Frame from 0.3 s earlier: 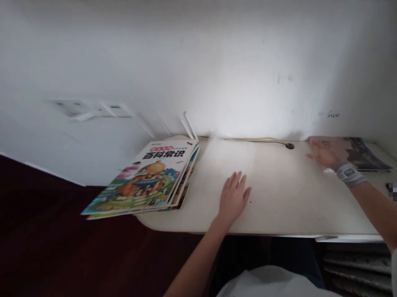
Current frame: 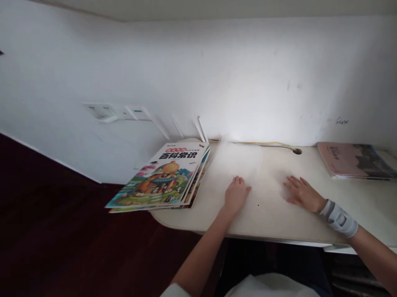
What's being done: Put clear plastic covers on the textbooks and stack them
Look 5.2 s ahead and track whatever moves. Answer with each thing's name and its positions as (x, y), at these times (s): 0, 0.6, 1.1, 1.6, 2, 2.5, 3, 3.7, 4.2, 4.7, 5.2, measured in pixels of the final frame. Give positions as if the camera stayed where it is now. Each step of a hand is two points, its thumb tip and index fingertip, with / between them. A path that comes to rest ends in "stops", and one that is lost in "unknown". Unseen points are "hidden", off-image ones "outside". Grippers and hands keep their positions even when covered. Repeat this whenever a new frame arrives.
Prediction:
clear plastic book cover: (234, 169) (294, 167) (272, 180) (260, 177) (259, 180) (270, 178) (270, 184) (278, 185) (275, 185) stops
encyclopedia book with pumpkin house cover: (164, 175) (164, 175) (164, 175) (164, 175) (164, 175) (167, 174) (185, 143) (243, 185) stops
left hand: (248, 186)/(243, 179) (297, 182)/(303, 184) (233, 183)/(237, 183) (224, 196)/(222, 190) (217, 198)/(216, 192) (196, 179)/(192, 176) (160, 156)/(160, 140) (224, 187)/(224, 181) (218, 192)/(218, 189) (224, 197)/(219, 195) (223, 196)/(219, 197)
right hand: (288, 199)/(284, 184) (321, 184)/(320, 173) (305, 187)/(305, 174) (293, 180)/(290, 170) (292, 179)/(289, 167) (316, 175)/(314, 165) (311, 179)/(310, 169) (303, 188)/(304, 176) stops

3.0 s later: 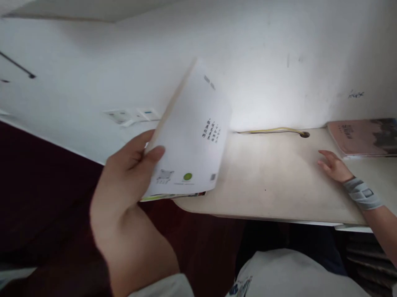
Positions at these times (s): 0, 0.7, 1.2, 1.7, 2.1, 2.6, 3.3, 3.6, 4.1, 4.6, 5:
clear plastic book cover: (276, 169) (285, 170) (282, 170) (281, 170) (280, 170) (281, 171) (274, 167) (279, 169) (283, 171) (277, 169) (277, 170)
encyclopedia book with pumpkin house cover: (189, 136) (252, 171) (252, 171) (253, 172) (252, 172) (259, 171) (272, 170) (271, 170) (276, 165) (269, 169) (269, 169)
left hand: (162, 149)/(161, 134) (231, 175)/(231, 170) (227, 179)/(226, 177) (232, 184)/(228, 182) (232, 183)/(229, 184) unknown
right hand: (318, 162)/(318, 151) (311, 171)/(312, 159) (313, 171)/(312, 159) (313, 171)/(312, 159) (313, 171)/(312, 159) (313, 171)/(312, 158) (314, 170)/(314, 158) (316, 186)/(318, 175) (313, 194)/(320, 178) (320, 192)/(318, 180) (325, 189)/(320, 188)

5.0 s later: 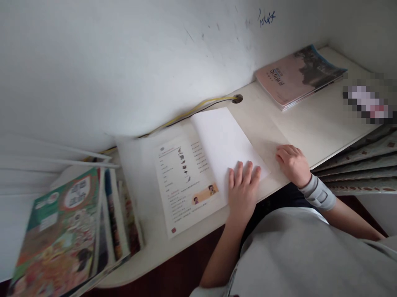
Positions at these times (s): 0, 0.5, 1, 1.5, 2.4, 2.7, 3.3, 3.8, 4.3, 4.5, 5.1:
clear plastic book cover: (222, 161) (223, 162) (224, 162) (225, 160) (214, 162) (215, 162) (214, 163) (213, 165) (216, 165) stops
encyclopedia book with pumpkin house cover: (209, 169) (211, 169) (212, 169) (215, 169) (217, 169) (221, 168) (220, 167) (220, 168) (225, 166) stops
left hand: (254, 180)/(259, 169) (257, 179)/(261, 168) (259, 177)/(264, 165) (264, 180)/(269, 167) (244, 181)/(243, 161) (247, 175)/(235, 156) (248, 169)/(237, 153) (256, 178)/(264, 165) (267, 176)/(273, 163) (270, 183)/(267, 161) (173, 196)/(151, 187)
right hand: (277, 155)/(273, 154) (281, 153)/(279, 158) (284, 152)/(284, 156) (281, 154)/(279, 156) (266, 165)/(261, 150) (269, 150)/(266, 131) (273, 149)/(268, 130) (273, 149)/(269, 133) (272, 152)/(268, 133) (272, 153)/(269, 135) (258, 167)/(249, 144)

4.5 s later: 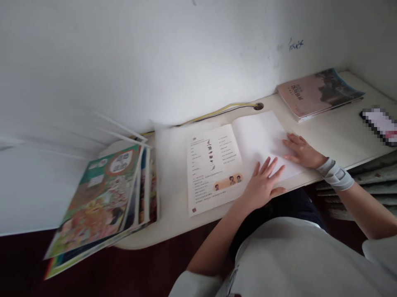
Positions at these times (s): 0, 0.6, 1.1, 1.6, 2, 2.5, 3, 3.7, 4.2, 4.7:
clear plastic book cover: (233, 161) (232, 160) (229, 161) (227, 157) (228, 159) (228, 159) (233, 159) (227, 159) (221, 152) (216, 148)
encyclopedia book with pumpkin house cover: (241, 161) (240, 161) (245, 162) (245, 158) (245, 159) (246, 159) (249, 158) (244, 156) (256, 149) (267, 149)
left hand: (278, 185)/(278, 164) (191, 180)/(175, 170) (193, 180)/(182, 169) (194, 179)/(194, 171) (193, 178)/(193, 171) (195, 177)/(193, 171) (195, 178)/(193, 171) (193, 172)/(195, 172) (217, 126)/(209, 130) (205, 119)/(199, 125)
right hand: (283, 158)/(283, 142) (268, 169)/(263, 147) (274, 166)/(271, 145) (276, 163)/(272, 144) (265, 165)/(264, 145) (265, 169)/(262, 146) (304, 119)/(296, 121) (271, 137)/(271, 138) (290, 130)/(289, 128) unknown

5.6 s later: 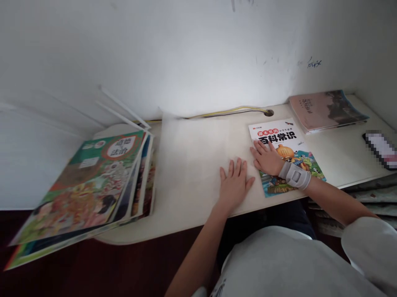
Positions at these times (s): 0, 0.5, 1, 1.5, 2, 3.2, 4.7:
encyclopedia book with pumpkin house cover: (285, 157) (285, 156) (286, 162) (285, 161) (286, 160) (284, 160) (275, 161)
left hand: (251, 178)/(245, 163) (252, 179)/(245, 163) (273, 197)/(266, 175) (276, 198)/(267, 173) (276, 199)/(267, 173) (238, 191)/(229, 179) (222, 187)/(221, 176)
right hand: (254, 161)/(251, 149) (255, 163)/(251, 148) (304, 157)/(307, 147) (304, 156)/(307, 146) (303, 156)/(307, 145) (255, 178)/(250, 155) (236, 179)/(233, 160)

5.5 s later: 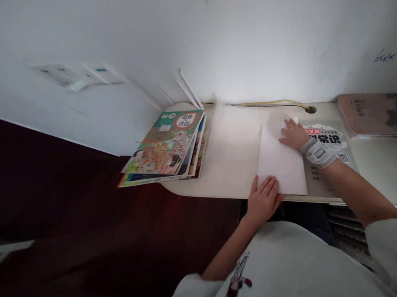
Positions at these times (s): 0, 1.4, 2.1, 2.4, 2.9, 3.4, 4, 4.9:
clear plastic book cover: (267, 150) (273, 155) (269, 152) (268, 151) (272, 150) (267, 151) (266, 153) (258, 152)
encyclopedia book with pumpkin house cover: (305, 158) (308, 161) (302, 159) (300, 159) (303, 157) (299, 159) (298, 161) (292, 159)
left hand: (281, 195)/(281, 183) (284, 203)/(286, 198) (284, 197)/(289, 186) (277, 193)/(284, 185) (286, 192)/(291, 181) (272, 193)/(280, 185) (279, 197)/(285, 190) (274, 194)/(281, 185)
right hand: (281, 139)/(283, 132) (279, 150)/(275, 142) (270, 138)/(268, 128) (285, 130)/(282, 121) (283, 135)/(281, 123) (279, 141)/(278, 130) (278, 142)/(276, 132) (273, 150)/(274, 132)

